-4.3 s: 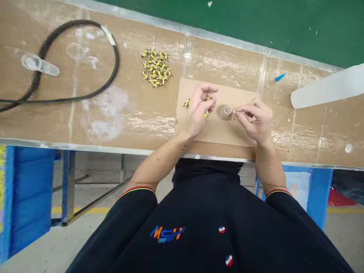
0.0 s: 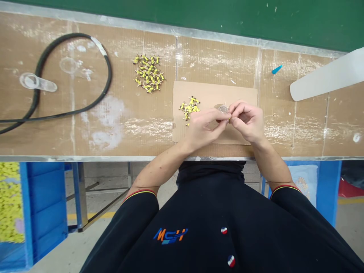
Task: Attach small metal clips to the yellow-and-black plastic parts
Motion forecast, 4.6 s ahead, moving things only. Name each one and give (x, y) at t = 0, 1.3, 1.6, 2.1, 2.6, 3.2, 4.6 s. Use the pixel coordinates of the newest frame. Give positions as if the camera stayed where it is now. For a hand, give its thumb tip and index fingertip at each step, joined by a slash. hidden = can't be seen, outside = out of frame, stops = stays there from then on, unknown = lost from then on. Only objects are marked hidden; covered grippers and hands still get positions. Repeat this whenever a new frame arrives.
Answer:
left hand: (227, 120)/(232, 120) (232, 121)/(225, 109) (232, 120)/(226, 108) (232, 123)/(228, 106) (227, 119)/(229, 116) (229, 121)/(228, 117) (227, 124)/(231, 117)

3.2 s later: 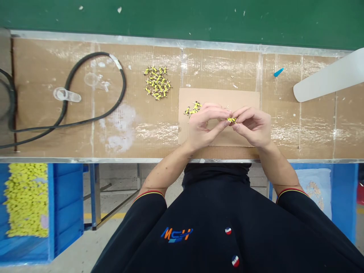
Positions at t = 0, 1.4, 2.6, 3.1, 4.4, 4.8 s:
yellow-and-black plastic part: (231, 120) (232, 124) (232, 127) (232, 126) (173, 84) hidden
left hand: (231, 123)/(230, 119) (229, 127)/(233, 119) (231, 131)/(231, 118) (230, 130)/(233, 119) (173, 85)/(168, 86) (152, 90)/(150, 85)
right hand: (231, 128)/(235, 126) (231, 124)/(232, 129) (230, 129)/(235, 131) (229, 127)/(234, 131) (240, 115)/(243, 108) (254, 102)/(256, 102)

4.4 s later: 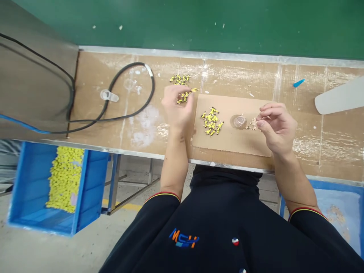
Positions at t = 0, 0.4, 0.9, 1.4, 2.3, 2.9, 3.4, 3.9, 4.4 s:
yellow-and-black plastic part: hidden hidden hidden (213, 111) (210, 108) (247, 125) (231, 117) (219, 111) (227, 112)
small metal clip: hidden hidden hidden hidden (261, 115) (248, 128) (246, 129) (245, 122) (243, 122)
left hand: (194, 92)/(189, 92) (174, 95)/(173, 90) (208, 119)/(214, 111) (208, 113)/(213, 111) (208, 106)/(208, 103) (247, 130)/(246, 133) (246, 129)/(243, 133) (222, 114)/(225, 103) (230, 114)/(227, 102)
right hand: (255, 123)/(259, 116) (271, 111)/(272, 111) (255, 130)/(252, 130) (258, 128)/(257, 130) (263, 116)/(259, 119) (245, 133)/(253, 125) (243, 130)/(244, 131) (247, 122)/(244, 125) (244, 123)/(243, 125)

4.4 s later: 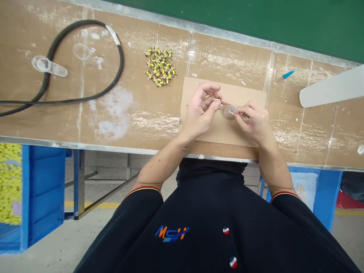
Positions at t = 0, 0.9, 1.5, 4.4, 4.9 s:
yellow-and-black plastic part: (218, 100) (237, 120) (236, 120) hidden hidden
left hand: (222, 103)/(218, 89) (240, 121)/(236, 114) (240, 121)/(236, 116) (172, 65)/(166, 70) (155, 80)/(155, 74)
right hand: (234, 114)/(233, 116) (238, 118)/(239, 121) (237, 117)/(237, 120) unknown

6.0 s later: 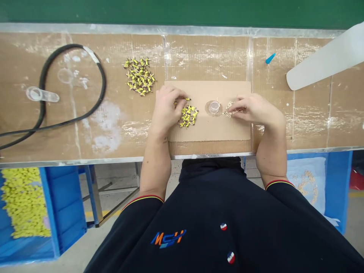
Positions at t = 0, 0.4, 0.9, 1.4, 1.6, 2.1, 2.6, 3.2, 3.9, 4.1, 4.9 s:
yellow-and-black plastic part: (187, 99) (181, 90) (179, 89) (177, 87) (185, 93) (209, 102) (209, 101) (185, 90) (190, 92) (188, 95) (207, 106)
small metal clip: hidden hidden hidden (239, 111) (237, 101) (215, 111) (214, 110) (220, 108) stops
left hand: (186, 102)/(187, 100) (187, 95)/(179, 93) (189, 95)/(177, 93) (185, 91)/(174, 90) (188, 92)/(181, 93) (217, 116)/(217, 115) (214, 111)/(214, 113) (189, 92)/(188, 83) (192, 93)/(192, 86) (193, 94)/(189, 90) (208, 108)/(207, 102)
right hand: (233, 114)/(228, 115) (234, 111)/(231, 115) (235, 118)/(236, 124) (239, 111)/(239, 116) (235, 100)/(237, 105) (215, 112)/(215, 115) (213, 112)/(215, 112) (222, 107)/(221, 110) (220, 108)/(219, 111) (221, 108)/(221, 111) (219, 107)/(220, 108)

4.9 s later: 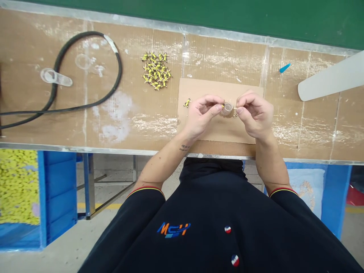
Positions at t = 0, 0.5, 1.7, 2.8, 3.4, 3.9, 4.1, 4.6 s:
yellow-and-black plastic part: (222, 107) (227, 113) (226, 112) (225, 113) (223, 110) hidden hidden hidden
left hand: (224, 109)/(221, 103) (227, 113)/(221, 110) (227, 113)/(221, 102) (222, 114)/(223, 110) (219, 110)/(218, 107) (152, 82)/(147, 73) (172, 91)/(176, 86) (193, 106)/(198, 107)
right hand: (237, 109)/(234, 110) (231, 112)/(231, 114) (225, 112)/(227, 115) (224, 119)/(230, 117) (223, 121)/(226, 113) (246, 105)/(249, 97) (249, 109)/(248, 105) (246, 113)/(243, 117)

